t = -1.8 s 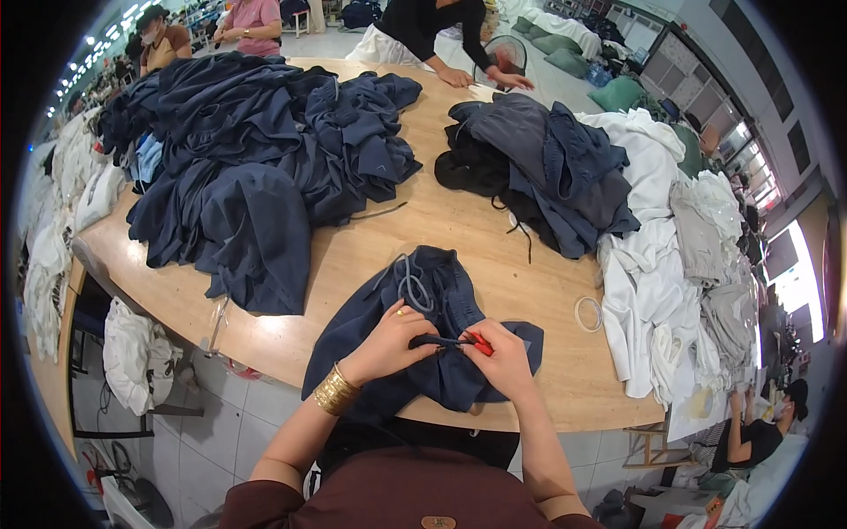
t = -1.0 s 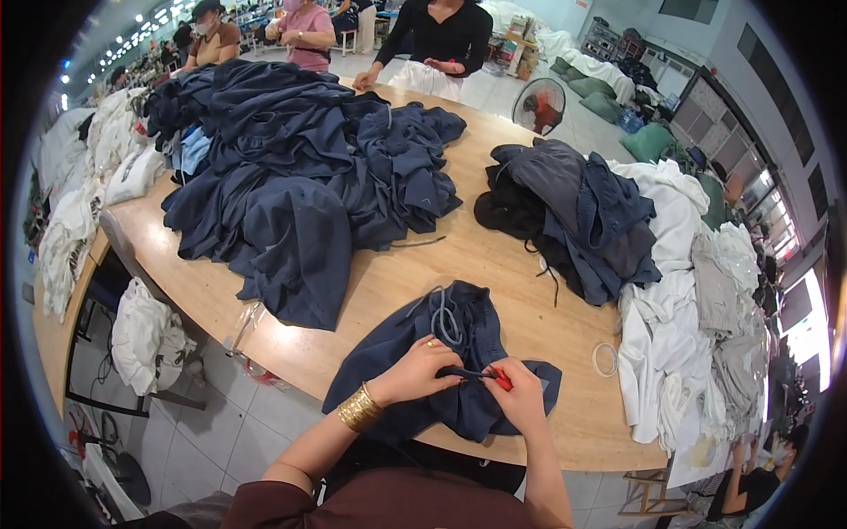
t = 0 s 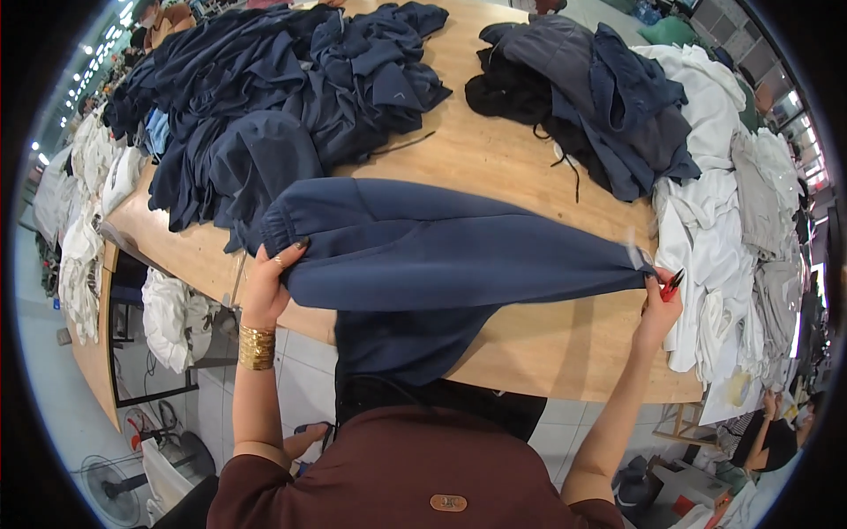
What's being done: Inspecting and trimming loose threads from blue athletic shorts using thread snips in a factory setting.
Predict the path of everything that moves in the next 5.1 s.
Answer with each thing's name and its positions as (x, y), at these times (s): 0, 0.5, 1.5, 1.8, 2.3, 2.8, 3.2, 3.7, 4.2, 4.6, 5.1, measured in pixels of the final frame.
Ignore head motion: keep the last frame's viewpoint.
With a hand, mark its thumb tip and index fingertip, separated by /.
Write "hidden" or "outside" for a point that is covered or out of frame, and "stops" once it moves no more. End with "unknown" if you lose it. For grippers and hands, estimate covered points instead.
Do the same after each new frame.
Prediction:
navy blue athletic shorts: (437, 264) (424, 286) (428, 277) (426, 277) (402, 284) (400, 281) (403, 270) (410, 271) (409, 290) (391, 276) (385, 284)
red thread snips: (670, 287) (611, 277) (616, 268) (546, 258) (540, 257) (533, 246) (481, 293) (470, 293) (518, 315) (541, 329) (532, 306)
left hand: (299, 248)/(301, 225) (332, 269)/(330, 246) (264, 248)/(269, 232) (388, 273)/(363, 210) (403, 286)/(395, 292) (385, 280)/(381, 263) (435, 246)/(437, 238) (448, 275)/(448, 287) (401, 291)/(405, 295) (438, 287)/(448, 295) (450, 295)/(455, 260)
right hand: (649, 275)/(650, 270) (597, 277)/(600, 267) (603, 248)/(595, 250) (511, 253)/(504, 248) (518, 246)/(525, 239) (507, 257)/(506, 223) (458, 286)/(475, 273) (463, 289)/(467, 269) (502, 306)/(506, 290) (514, 310)/(515, 299) (496, 301)/(493, 283)

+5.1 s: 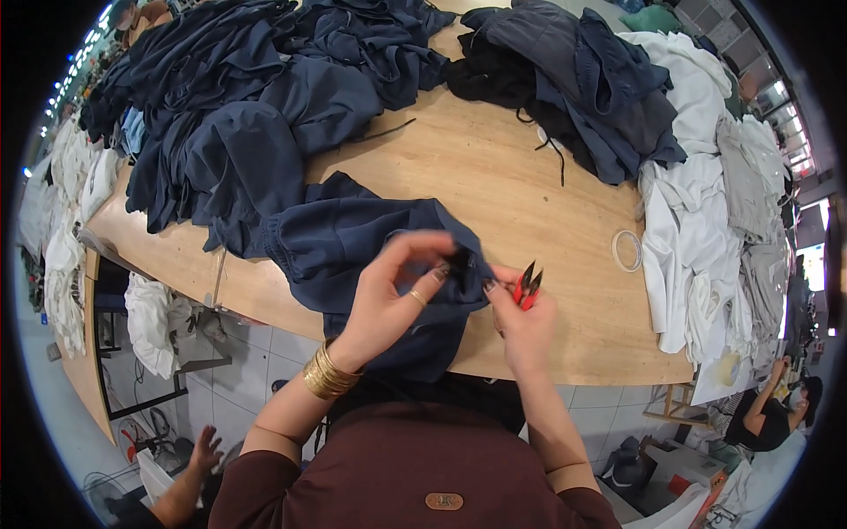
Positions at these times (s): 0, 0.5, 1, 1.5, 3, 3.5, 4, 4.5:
navy blue athletic shorts: (373, 271) (394, 278) (382, 269) (377, 269) stops
red thread snips: (525, 290) (554, 271) (532, 278) (518, 305) (512, 307) (512, 305) (507, 298) (518, 291)
left hand: (442, 280)/(446, 243) (428, 250)/(436, 259) (451, 275)/(459, 278) (461, 272)/(458, 286) (462, 275)/(466, 284) (463, 267)/(470, 278) (448, 266)/(468, 268) (444, 264)/(464, 266)
right hand: (488, 285)/(485, 267) (517, 271)/(511, 266) (500, 271)/(495, 267) (500, 310)/(516, 291) (494, 307)/(510, 292) (495, 304)/(512, 289) (491, 298)/(510, 283) (500, 289)/(517, 278)

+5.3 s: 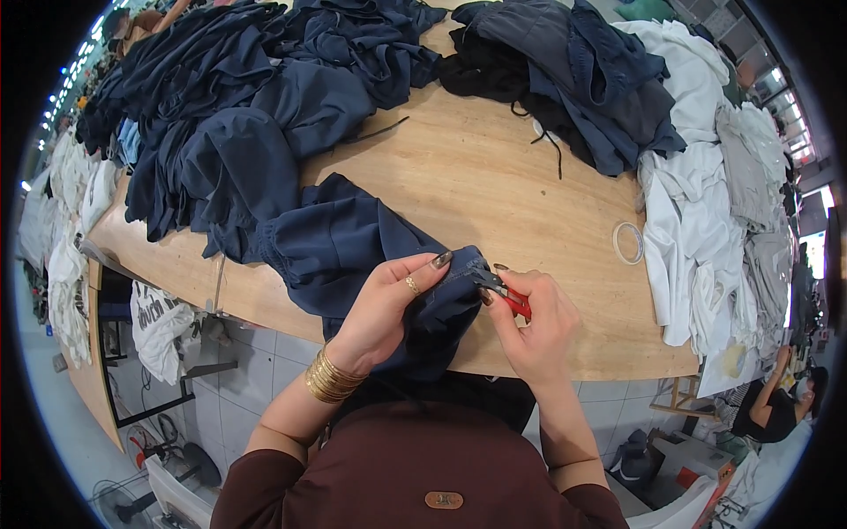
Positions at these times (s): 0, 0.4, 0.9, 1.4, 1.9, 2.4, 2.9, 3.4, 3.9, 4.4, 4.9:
red thread snips: (507, 294) (507, 292) (524, 284) (547, 285) (518, 294) (521, 258) (502, 285) (494, 286) (531, 253) (500, 270) (519, 274)
left hand: (437, 262)/(460, 264) (440, 264)/(464, 263) (441, 265)/(465, 264) (442, 264)/(462, 271) (434, 261)/(462, 226) (433, 271)/(454, 226) (416, 272)/(426, 216) (426, 266)/(431, 215) (412, 256)/(418, 212) (423, 280)/(438, 281) (437, 282)/(450, 283)
right hand: (487, 293)/(505, 277) (487, 290)/(504, 273) (502, 281)/(516, 272) (516, 272)/(527, 240) (477, 284)/(486, 274) (489, 263)/(495, 271) (474, 289)/(500, 265) (465, 282)/(489, 272) (505, 254)/(514, 240) (465, 279)/(464, 279) (484, 270)/(501, 244)

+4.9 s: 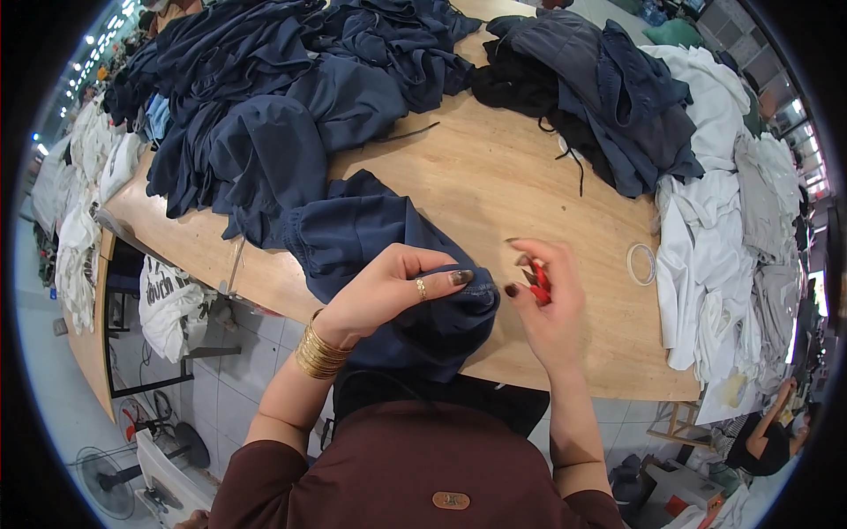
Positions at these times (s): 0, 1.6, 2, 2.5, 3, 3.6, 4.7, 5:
navy blue athletic shorts: (389, 272) (393, 274) (387, 274) (398, 275) (378, 273) (384, 276) (388, 291) (418, 270)
red thread snips: (537, 280) (518, 309) (531, 316) (598, 239) (443, 269) (452, 272) (519, 226) (628, 228)
left hand: (459, 280)/(471, 283) (467, 285)/(482, 286) (470, 288)/(479, 289) (404, 263)/(424, 235) (385, 251)/(392, 217) (398, 269)/(404, 248) (379, 234)/(372, 242) (372, 265)/(365, 239)
right hand: (505, 273)/(523, 250) (495, 311)/(513, 298) (504, 305)/(514, 287) (558, 229)/(571, 232) (420, 280)/(416, 251) (430, 287)/(434, 265) (491, 227)/(489, 235) (612, 211)/(607, 213)

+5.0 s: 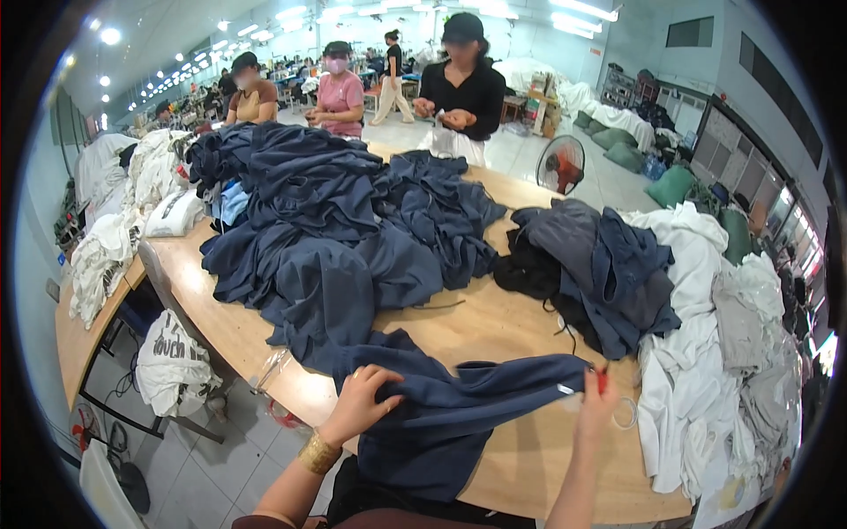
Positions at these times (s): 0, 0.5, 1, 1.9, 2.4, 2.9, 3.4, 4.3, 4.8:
navy blue athletic shorts: (437, 410) (438, 408) (442, 416) (412, 384) (419, 390) (419, 382) (421, 388) (432, 391) (415, 386)
red thread snips: (602, 380) (523, 398) (465, 384) (438, 470) (464, 402) (490, 407) (464, 421) (548, 373) (469, 396)
left hand: (399, 401)/(398, 381) (365, 394)/(350, 381) (422, 395)/(422, 381) (357, 336)/(356, 332) (443, 433)/(440, 408) (422, 415)/(426, 416) (425, 401)/(434, 408) (387, 348)/(403, 351) (424, 378)/(429, 385)
right hand: (589, 369)/(586, 371) (511, 397)/(515, 384) (439, 389)/(450, 382) (435, 471)/(430, 459) (450, 404)/(454, 401) (463, 408)/(464, 403) (445, 414)/(453, 404) (532, 366)/(526, 367) (445, 402)/(447, 380)

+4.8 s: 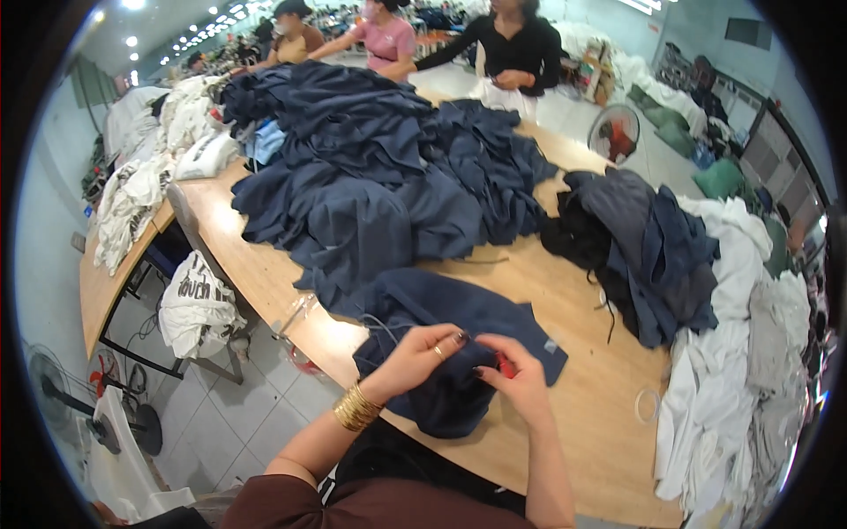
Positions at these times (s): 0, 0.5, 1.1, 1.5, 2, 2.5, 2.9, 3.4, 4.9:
red thread snips: (506, 365) (517, 361) (541, 345) (524, 391) (518, 399) (532, 391) (527, 393) stops
left hand: (462, 339)/(465, 347) (450, 336)/(458, 336) (469, 356)/(473, 360) (480, 359)/(473, 374) (490, 358)/(496, 371) (486, 352)/(492, 366) (490, 353)/(493, 368) (491, 359)/(487, 374) (491, 363)/(487, 378)
right hand: (480, 368)/(485, 344) (493, 354)/(493, 354) (518, 336)/(513, 350) (501, 390)/(525, 383) (500, 382)/(508, 370) (513, 385)/(534, 376) (511, 387)/(529, 388) (513, 384)/(531, 384) (508, 389)/(524, 389)

